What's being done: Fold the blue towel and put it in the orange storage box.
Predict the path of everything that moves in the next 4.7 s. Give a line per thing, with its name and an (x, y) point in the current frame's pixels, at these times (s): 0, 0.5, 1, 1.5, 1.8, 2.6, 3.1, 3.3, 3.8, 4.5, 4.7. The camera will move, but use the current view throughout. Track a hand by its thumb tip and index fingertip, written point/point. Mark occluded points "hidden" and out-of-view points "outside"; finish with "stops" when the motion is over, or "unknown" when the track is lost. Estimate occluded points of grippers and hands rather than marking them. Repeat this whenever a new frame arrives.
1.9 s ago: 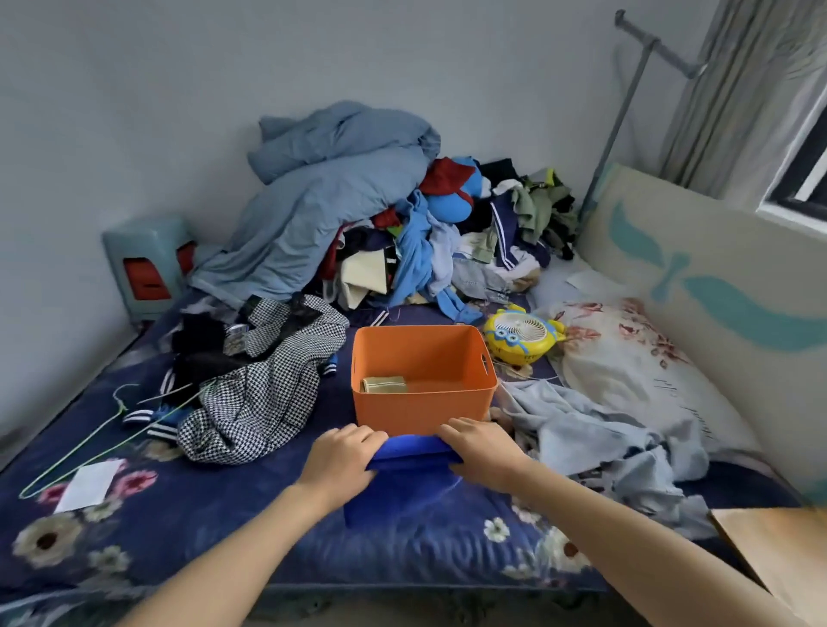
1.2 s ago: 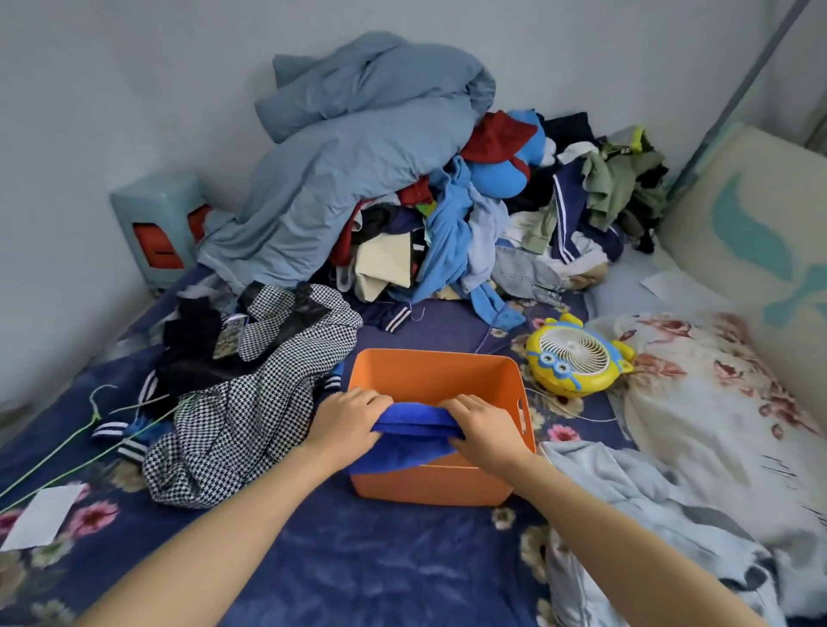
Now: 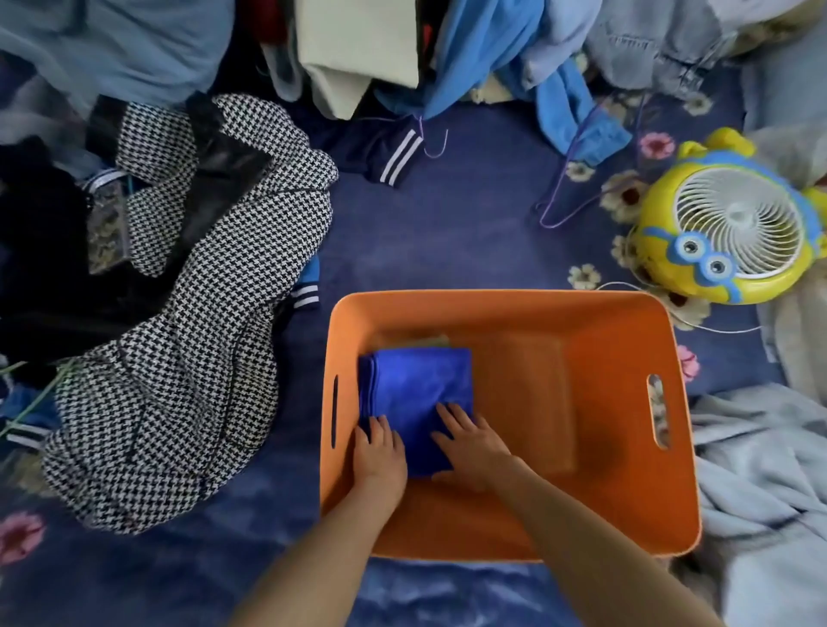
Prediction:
left hand: (393, 454)/(393, 417) (403, 433)/(401, 388) (379, 468)/(387, 415) (538, 558)/(592, 509) outside outside outside unknown
right hand: (433, 463)/(429, 422) (480, 435)/(477, 392) (571, 481)/(582, 396) outside outside unknown

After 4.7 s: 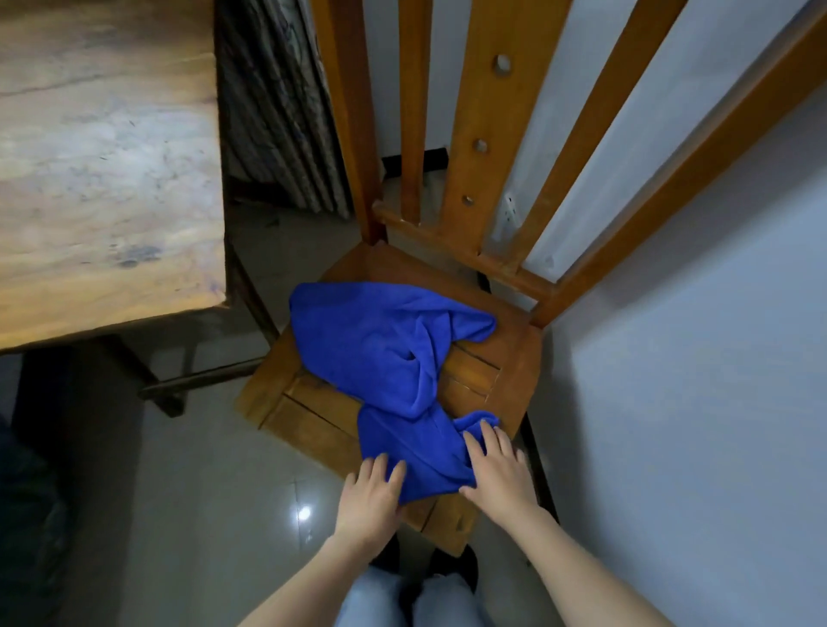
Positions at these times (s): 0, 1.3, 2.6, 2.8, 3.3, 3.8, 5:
blue towel with white tag: (397, 379) (475, 423) (214, 13) outside outside hidden (408, 477)

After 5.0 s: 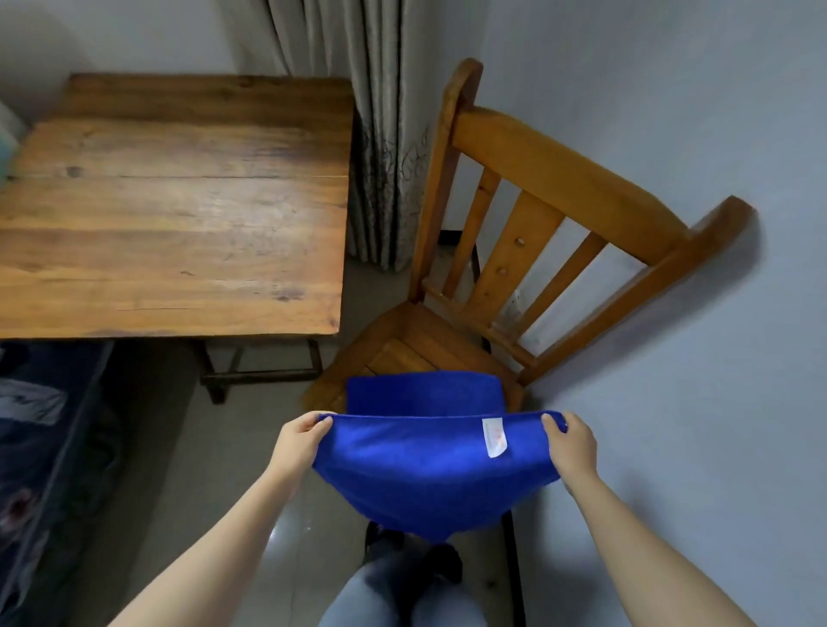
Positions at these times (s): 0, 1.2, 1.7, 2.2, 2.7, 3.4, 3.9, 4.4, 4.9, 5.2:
blue towel with white tag: (430, 455) (428, 440) (428, 433) (429, 446) (427, 405) (406, 327) (405, 396) (409, 439) (407, 433) (407, 432)
left hand: (327, 418)/(343, 419) (362, 382)/(359, 382) (353, 382)/(353, 378) (326, 430)/(343, 418) (277, 412)/(293, 405) (268, 291)/(257, 284) (294, 438)/(293, 430) (314, 470)/(313, 462) (319, 413)/(316, 405) (319, 409)/(318, 405)
right hand: (549, 414)/(547, 425) (484, 374)/(482, 378) (488, 367)/(485, 367) (518, 390)/(504, 382) (546, 380)/(543, 379) (525, 262)/(539, 257) (523, 400)/(529, 390) (498, 437)/(498, 433) (481, 402)/(482, 396) (475, 393)/(475, 389)

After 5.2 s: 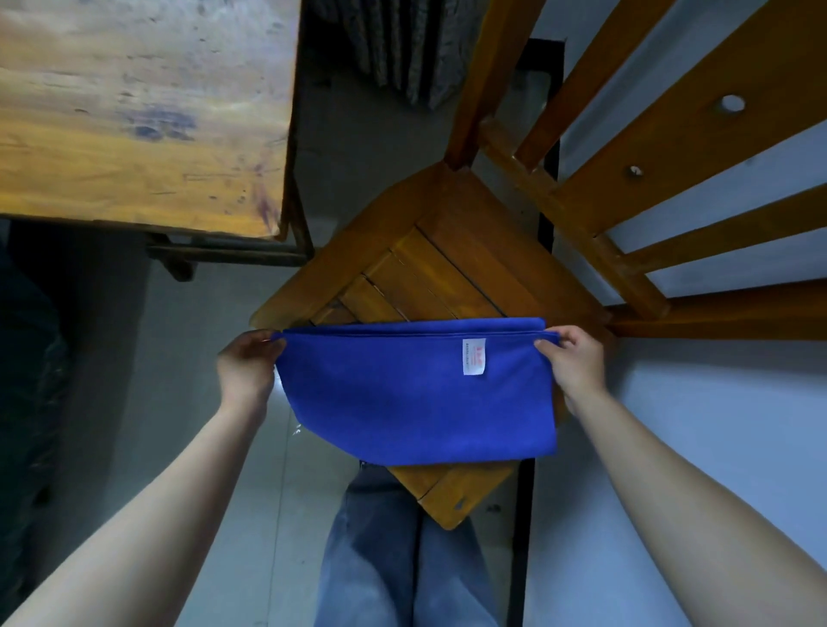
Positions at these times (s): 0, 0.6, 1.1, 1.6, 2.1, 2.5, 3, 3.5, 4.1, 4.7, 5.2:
blue towel with white tag: (419, 392) (416, 380) (416, 379) (459, 368) (474, 371) (414, 353) (409, 348) (404, 362) (406, 360) (410, 355) (430, 430)
left hand: (280, 341)/(280, 333) (279, 325)/(277, 323) (381, 408)/(363, 370) (429, 380)/(420, 324) (371, 372)/(350, 332) (338, 346)/(349, 336) (334, 346)/(353, 339) (380, 336)/(369, 295) (400, 339)/(386, 299) (369, 416)/(385, 373) (377, 484)/(409, 453)
right hand: (538, 340)/(539, 333) (531, 312)/(535, 313) (466, 396)/(484, 369) (550, 388)/(609, 377) (565, 396)/(582, 400) (393, 376)/(411, 372) (353, 371)/(372, 367) (419, 363)/(438, 324) (416, 359)/(443, 318) (441, 428)/(427, 394) (458, 494)/(445, 481)

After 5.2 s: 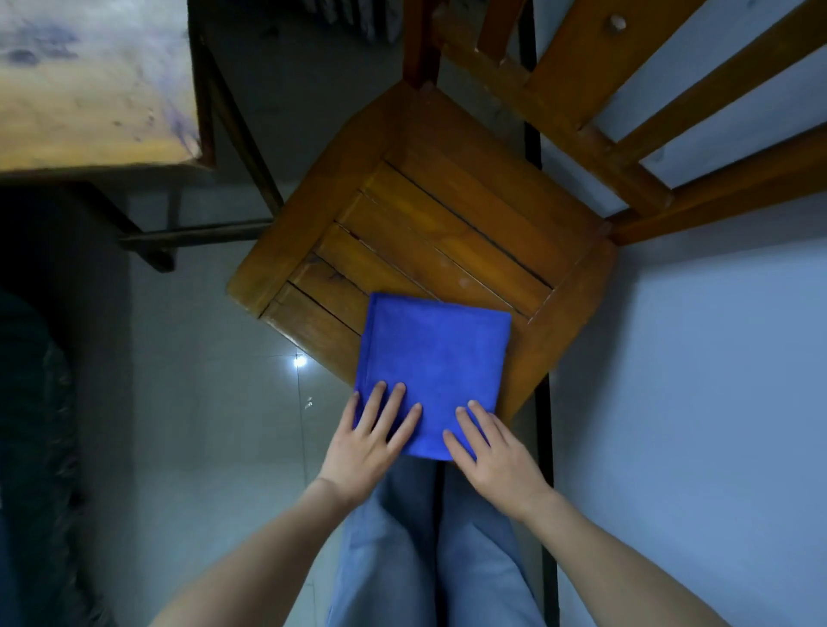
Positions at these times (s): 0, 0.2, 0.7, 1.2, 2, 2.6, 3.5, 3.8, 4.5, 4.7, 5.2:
blue towel with white tag: (432, 375) (439, 384) (458, 405) hidden hidden hidden hidden hidden outside outside outside
left hand: (385, 436)/(414, 401) (389, 421)/(419, 403) (393, 458)/(427, 412) unknown
right hand: (469, 433)/(454, 423) (460, 469)/(445, 434) (507, 445)/(488, 429) unknown

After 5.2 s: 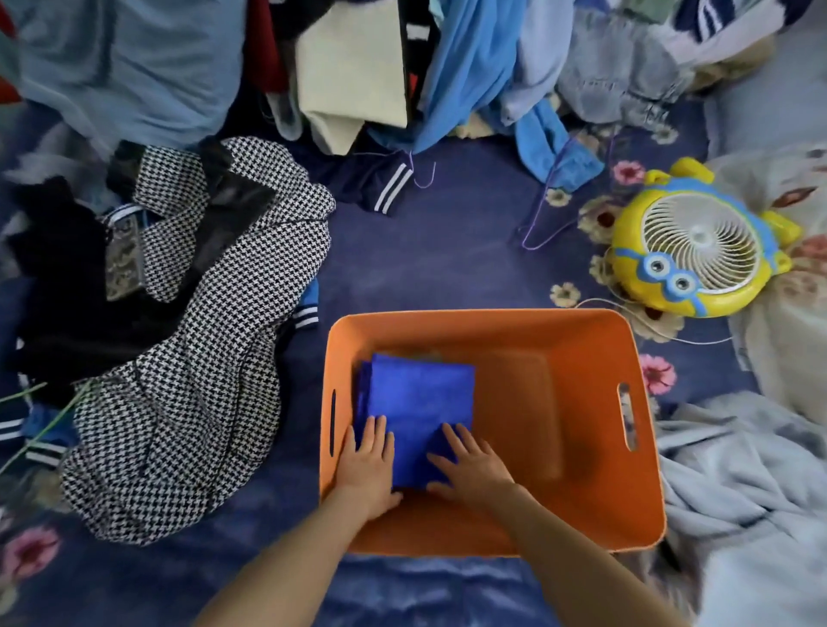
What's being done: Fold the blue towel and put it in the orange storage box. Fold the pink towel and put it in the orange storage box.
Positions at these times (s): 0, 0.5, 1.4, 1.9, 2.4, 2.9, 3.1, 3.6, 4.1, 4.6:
left hand: (398, 481)/(389, 423) (409, 463)/(399, 415) (643, 292)/(647, 167) unknown
right hand: (418, 482)/(424, 444) (449, 466)/(435, 428) outside unknown

